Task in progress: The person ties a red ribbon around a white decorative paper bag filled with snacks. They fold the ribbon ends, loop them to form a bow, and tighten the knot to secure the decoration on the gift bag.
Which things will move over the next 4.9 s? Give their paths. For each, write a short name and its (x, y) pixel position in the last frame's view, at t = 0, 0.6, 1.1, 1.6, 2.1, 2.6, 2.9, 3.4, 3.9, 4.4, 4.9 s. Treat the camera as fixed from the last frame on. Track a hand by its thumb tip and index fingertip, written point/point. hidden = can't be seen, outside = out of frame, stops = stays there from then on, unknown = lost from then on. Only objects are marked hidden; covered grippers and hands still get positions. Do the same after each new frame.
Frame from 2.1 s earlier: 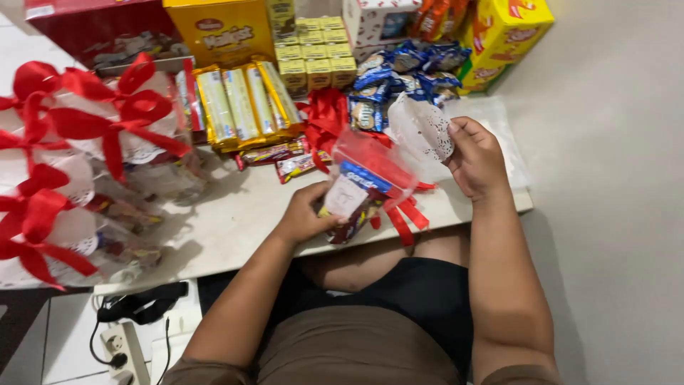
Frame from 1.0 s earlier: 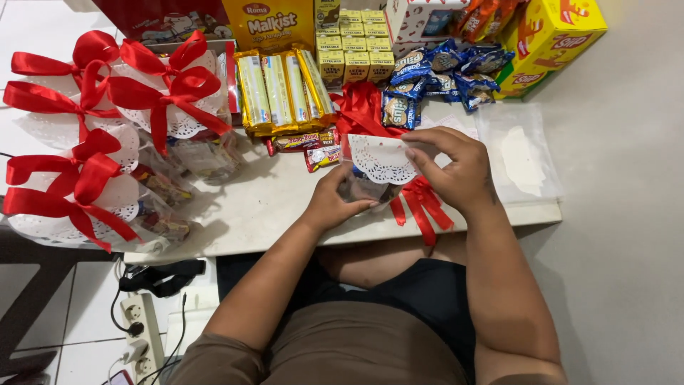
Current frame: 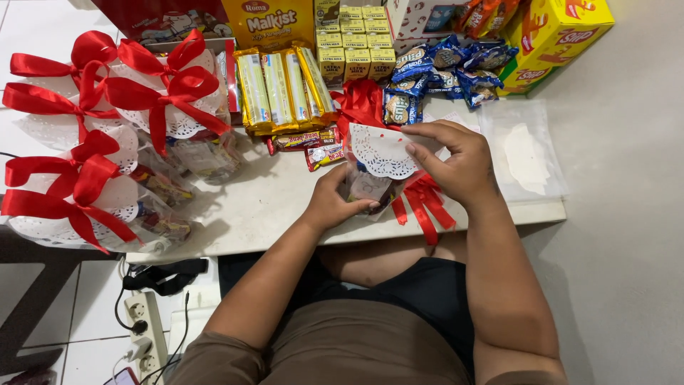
clear plastic bag of snacks: (371, 186) (369, 186) (364, 187) (359, 187) (340, 165) (341, 160) stops
folded white paper doily: (384, 151) (384, 152) (379, 156) (375, 157) (346, 134) (345, 126) stops
red satin ribbon strip: (422, 217) (422, 217) (422, 217) (422, 217) (422, 217) (422, 217) (422, 217) (401, 211) (422, 223) (429, 232) (433, 241)
left hand: (376, 208)/(363, 177) (376, 207)/(362, 173) (376, 207)/(357, 172) (367, 200)/(351, 177) (344, 181)/(324, 166) (348, 173)/(320, 142) (336, 201)/(316, 185) (373, 183)/(390, 172) (388, 176)/(401, 158) (404, 195)/(423, 172) (407, 211)/(426, 186)
right hand: (410, 146)/(405, 130) (406, 152)/(417, 106) (397, 158)/(413, 115) (399, 165)/(416, 119) (413, 153)/(416, 136) (410, 153)/(415, 149) (422, 148)/(422, 146) (399, 211)/(398, 205) (456, 265)/(453, 264) (483, 252)/(482, 242) (431, 238)/(433, 235)

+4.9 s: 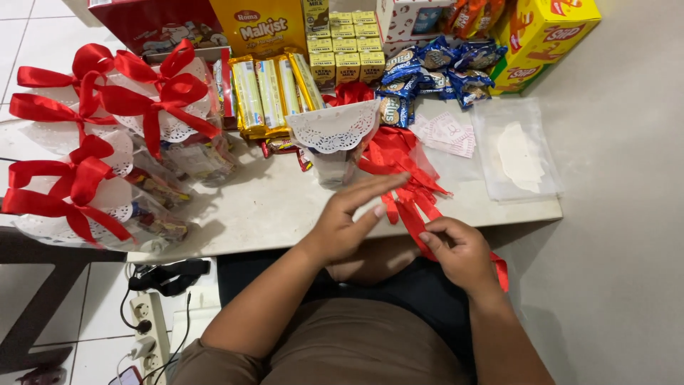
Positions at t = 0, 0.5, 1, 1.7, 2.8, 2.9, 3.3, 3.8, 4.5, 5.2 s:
red satin ribbon strip: (424, 240) (407, 223) (401, 215) (393, 218) (386, 208) stops
left hand: (386, 208)/(405, 183) (400, 217)/(398, 206) (387, 211)/(388, 202) (369, 193)/(385, 193) (354, 191)/(364, 185) (361, 200)/(368, 198) (380, 208)/(381, 174) (388, 213)/(380, 188) (388, 211)/(388, 203) (381, 205)/(380, 195)
right hand: (422, 237)/(424, 233) (409, 229)/(411, 227) (399, 202)/(400, 196) (398, 204)/(393, 204) (401, 205)/(405, 189) (406, 201)/(411, 192) (396, 207)/(394, 195) (392, 209)/(394, 198) stops

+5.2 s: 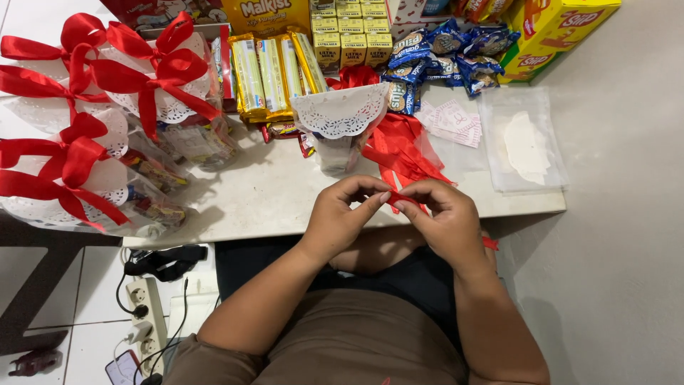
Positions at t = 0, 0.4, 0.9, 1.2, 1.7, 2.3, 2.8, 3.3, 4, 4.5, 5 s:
red satin ribbon strip: (398, 200) (398, 200) (399, 201) (403, 206) (404, 206) (408, 209) (399, 201) (409, 209) (395, 205) (409, 210) (411, 212)
left hand: (389, 198)/(389, 187) (387, 199)/(386, 189) (389, 203)/(389, 195) (385, 205)/(386, 194) (380, 199)/(386, 190) (386, 197)/(390, 200) stops
right hand: (399, 206)/(404, 194) (399, 203)/(402, 191) (392, 208)/(394, 193) (396, 209)/(396, 200) (394, 203)/(391, 199) (400, 201)/(394, 204) (399, 205)/(397, 192) (395, 202)/(395, 198) (396, 199)/(390, 202) (395, 199)/(394, 195) (397, 198)/(395, 199)

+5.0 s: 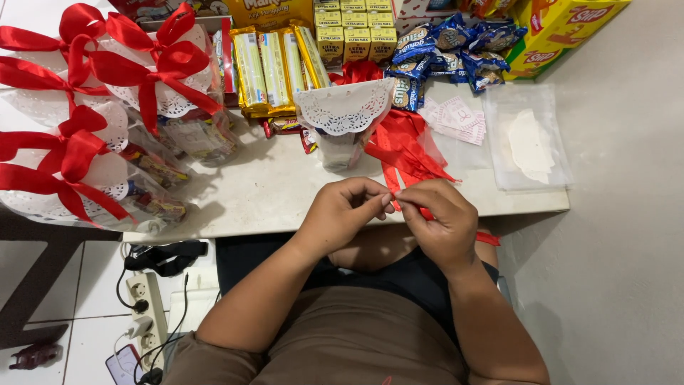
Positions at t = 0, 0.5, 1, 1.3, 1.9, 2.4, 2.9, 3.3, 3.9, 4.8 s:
red satin ribbon strip: (415, 210) (399, 202) (411, 206) (403, 204) (381, 182) (373, 174) (369, 199) (372, 209) (373, 200) (368, 199)
left hand: (385, 200)/(391, 198) (383, 198)/(389, 199) (383, 198)/(390, 194) (376, 193)/(380, 193) (352, 171)/(352, 169) (343, 165)/(347, 162) (354, 181)/(351, 171) (351, 186)/(351, 182) (352, 180)/(350, 182) (349, 178)/(347, 177)
right hand: (400, 196)/(398, 196) (401, 197)/(393, 201) (393, 197)/(393, 190) (389, 189)/(386, 188) (363, 180)/(362, 178) (348, 164)/(348, 161) (364, 181)/(360, 180) (365, 192)/(362, 189) (355, 177)/(357, 170) (359, 185)/(359, 181)

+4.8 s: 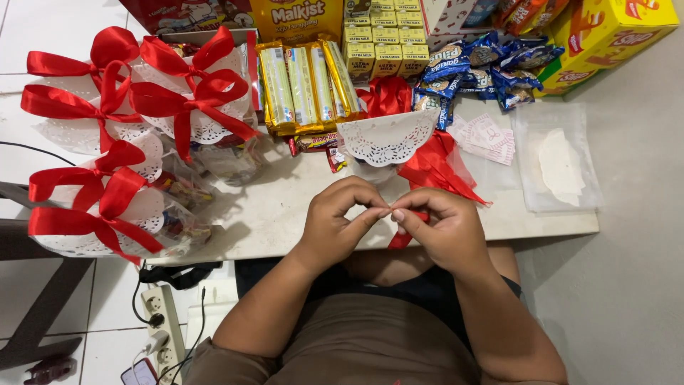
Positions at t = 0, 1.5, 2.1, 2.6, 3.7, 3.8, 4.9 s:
clear plastic bag of snacks: (376, 171) (376, 171) (374, 171) (373, 176) (369, 181) (369, 182) (365, 185)
red satin ribbon strip: (406, 230) (400, 233) (406, 222) (394, 218) (390, 221) stops
left hand: (388, 209)/(386, 207) (381, 199)/(382, 204) (367, 136)/(359, 108) (360, 144)/(358, 136) (369, 158)/(366, 149) (368, 158)/(366, 149) (370, 148)/(373, 139)
right hand: (396, 213)/(395, 210) (389, 201)/(392, 199) (402, 175)/(400, 173) (388, 148)/(390, 148) (379, 143)/(380, 147) (378, 144)/(379, 149) (374, 149)/(377, 147)

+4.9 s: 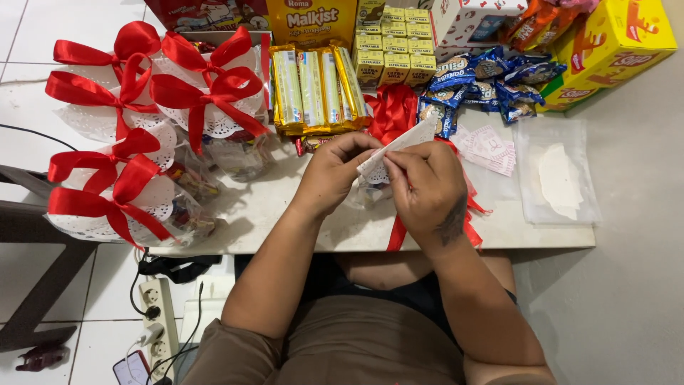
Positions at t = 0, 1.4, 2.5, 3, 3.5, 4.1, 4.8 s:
clear plastic bag of snacks: (375, 189) (377, 190) (386, 208) (381, 207) (389, 208) (389, 199) (383, 184)
folded white paper doily: (394, 148) (396, 158) (408, 176) (400, 177) (403, 182) (400, 155) (391, 146)
red satin ribbon strip: (399, 227) (391, 199) (417, 218) (411, 218) (416, 220) (416, 200) (409, 197)
left hand: (381, 154)/(384, 145) (296, 124)/(299, 119) outside unknown
right hand: (387, 154)/(390, 153) (401, 160)/(395, 158) (446, 185)/(446, 177) (446, 184)/(437, 183) (450, 187)/(434, 189) (456, 163)/(445, 176) (442, 164)/(450, 158)

